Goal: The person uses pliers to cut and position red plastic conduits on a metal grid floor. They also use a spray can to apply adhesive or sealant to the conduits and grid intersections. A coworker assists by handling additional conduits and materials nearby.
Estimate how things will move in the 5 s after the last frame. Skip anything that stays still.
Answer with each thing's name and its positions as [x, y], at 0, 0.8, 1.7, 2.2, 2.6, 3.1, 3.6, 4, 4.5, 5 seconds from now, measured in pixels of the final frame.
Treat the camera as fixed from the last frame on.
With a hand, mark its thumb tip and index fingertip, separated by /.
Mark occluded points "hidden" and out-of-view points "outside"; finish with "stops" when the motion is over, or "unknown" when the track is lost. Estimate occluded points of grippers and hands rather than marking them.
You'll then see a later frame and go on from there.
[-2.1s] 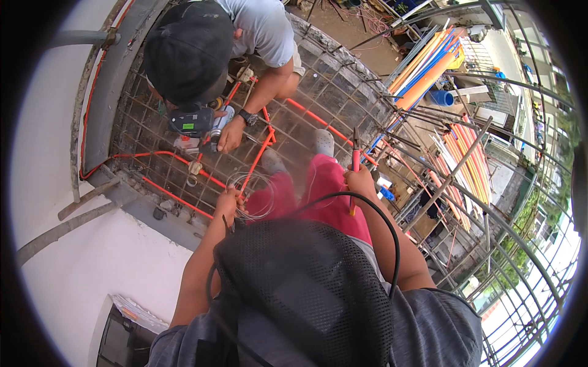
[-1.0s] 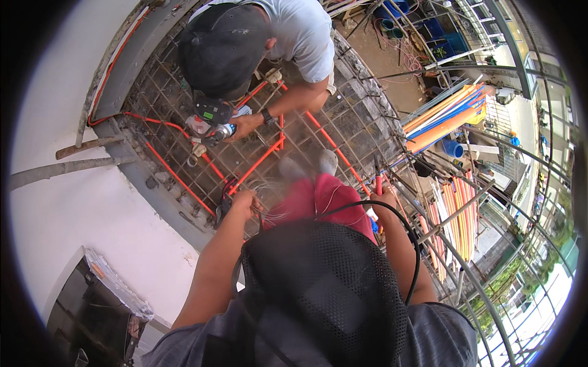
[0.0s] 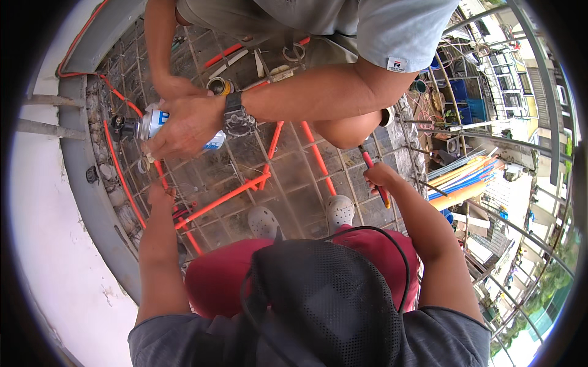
pliers with red and blue handles: [371, 168] [251, 163] [287, 126] [301, 129] [301, 128] [318, 135] [326, 168] stops
coil of silver tie wire: [184, 176] [197, 179] [207, 171] [201, 174] [201, 177] [206, 176] stops
left hand: [158, 179]/[159, 182] [254, 174]/[256, 178] [199, 168]/[207, 171] [188, 177]/[196, 180] [186, 182]/[193, 185] [206, 175]/[209, 181] [225, 147]/[225, 155] [235, 143]/[233, 149] stops
right hand: [365, 176]/[366, 180] [262, 161]/[266, 165] [288, 126]/[304, 119] [305, 133]/[316, 120] [309, 130]/[314, 119] [322, 134]/[327, 128] [330, 171]/[340, 165] [323, 173]/[334, 168] stops

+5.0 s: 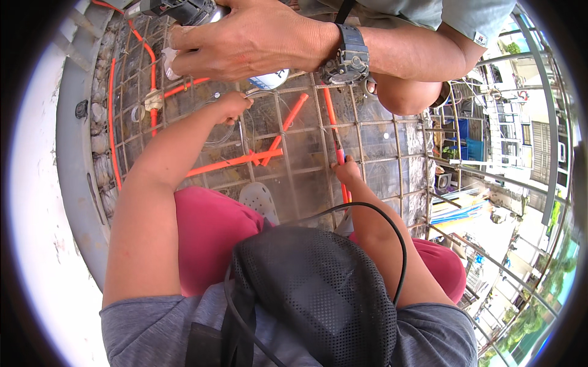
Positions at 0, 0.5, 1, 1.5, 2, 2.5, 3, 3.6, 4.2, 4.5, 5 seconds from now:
pliers with red and blue handles: [341, 156] [340, 157] [325, 144] [269, 146] [302, 149] [373, 139] stops
short piece of tie wire: hidden hidden hidden hidden [283, 88] [276, 90] [271, 71] [289, 78] [295, 87] [304, 88] [361, 88]
left hand: [252, 102]/[248, 108] [260, 102]/[253, 109] [277, 94]/[278, 104] [288, 95]/[290, 103] [270, 85]/[274, 86] [264, 86]/[268, 86] [253, 64]/[259, 59] [282, 61]/[293, 73] [285, 76]/[288, 90] [294, 80]/[295, 91] [371, 59]/[371, 66]
right hand: [332, 164]/[342, 160] [331, 165]/[342, 161] [321, 151]/[322, 156] [266, 157]/[268, 145] [297, 157]/[299, 151] [361, 125]/[374, 119] [297, 84]/[284, 87] [290, 77]/[283, 88] [289, 94]/[306, 103] [304, 92]/[318, 96] [366, 91]/[362, 93]

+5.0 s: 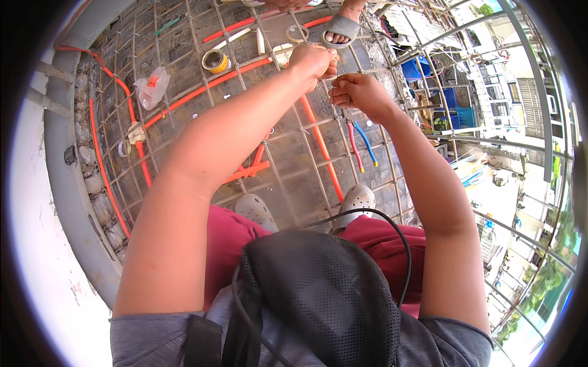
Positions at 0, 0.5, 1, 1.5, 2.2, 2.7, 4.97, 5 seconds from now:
pliers with red and blue handles: [356, 136] [356, 136] [356, 136] [356, 136] [355, 130] [352, 130] [352, 164] [352, 164]
short piece of tie wire: [331, 83] [343, 128] [337, 193] [336, 182] hidden hidden hidden hidden
left hand: [335, 51]/[337, 58] [354, 88]/[355, 99] [333, 181]/[336, 185] [331, 176]/[338, 177] [328, 169]/[330, 165] [329, 167]/[330, 166] [332, 170]/[333, 172] [332, 170]/[333, 171]
right hand: [336, 86]/[333, 88] [348, 135]/[349, 146] [336, 196]/[334, 200] [324, 180]/[326, 183] [362, 162]/[367, 137] [355, 164]/[363, 133] [365, 178]/[363, 182] [365, 177]/[363, 182]

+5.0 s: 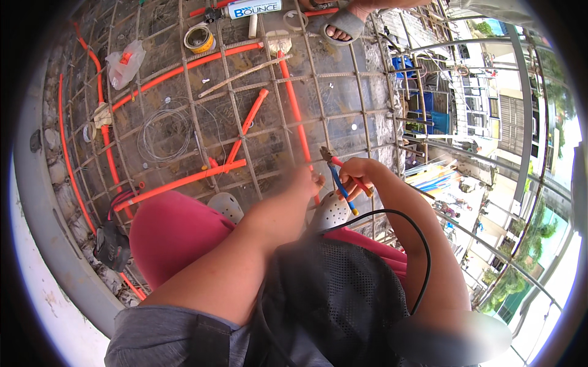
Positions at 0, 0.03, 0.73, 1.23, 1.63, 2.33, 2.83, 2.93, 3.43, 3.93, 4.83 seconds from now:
pliers with red and blue handles: [340, 174] [340, 174] [343, 184] [335, 192] [330, 204] [326, 195] [330, 192] [332, 192] [337, 178] [334, 177] [332, 191]
left hand: [308, 166]/[309, 168] [308, 166]/[309, 167] [309, 170]/[311, 170] [303, 153]/[308, 158] [311, 148]/[316, 151] [311, 141]/[308, 140] [299, 167]/[301, 161] [301, 166]/[302, 160] [305, 165]/[305, 158] [305, 167]/[305, 158] [320, 166]/[311, 159]
right hand: [344, 181]/[341, 184] [344, 180]/[341, 184] [337, 194]/[339, 195] [340, 208]/[341, 202] [325, 211]/[327, 208] [327, 207]/[330, 208] [334, 204]/[331, 206] [340, 202]/[337, 201] [344, 190]/[346, 188] [343, 188]/[343, 191] [327, 191]/[322, 201]

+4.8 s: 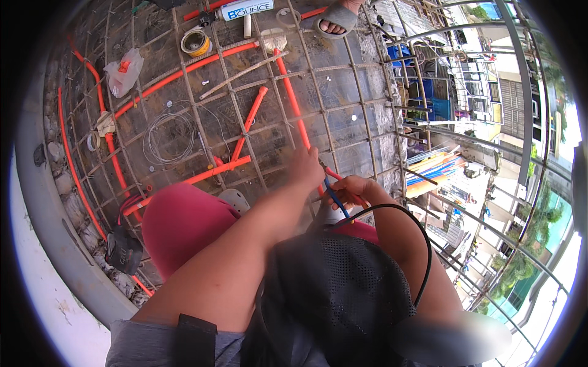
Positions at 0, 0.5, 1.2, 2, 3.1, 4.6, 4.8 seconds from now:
pliers with red and blue handles: [336, 185] [341, 172] [341, 176] [341, 173] [342, 173] [347, 168] [347, 170]
left hand: [323, 161]/[314, 155] [327, 152]/[333, 158] [318, 158]/[319, 170] [319, 158]/[322, 164] [328, 152]/[341, 166] [333, 153]/[335, 156] [333, 154]/[338, 159]
right hand: [331, 185]/[327, 196] [354, 189]/[356, 168] [355, 195]/[349, 187] [361, 189]/[357, 176] [353, 188]/[349, 161] [359, 185]/[357, 161] [363, 191]/[362, 170]

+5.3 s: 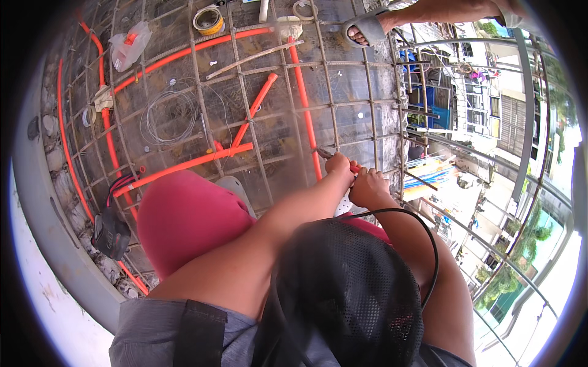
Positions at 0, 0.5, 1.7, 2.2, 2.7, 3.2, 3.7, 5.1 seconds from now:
pliers with red and blue handles: [349, 167] [342, 174] [416, 203] [415, 199] [415, 184] [412, 185] [412, 192] [410, 156]
left hand: [335, 151]/[344, 158] [319, 149]/[318, 167] [305, 91]/[274, 87] [301, 89]/[296, 92] [317, 74]/[304, 58] [296, 71]/[280, 73] [302, 85]/[297, 85] [395, 136]/[388, 144]
right hand: [357, 185]/[365, 174] [349, 195]/[352, 199] [423, 236]/[417, 222] [419, 224]/[414, 211] [421, 209]/[415, 194] [419, 212]/[413, 197] [418, 220]/[412, 205] [411, 171]/[398, 165]

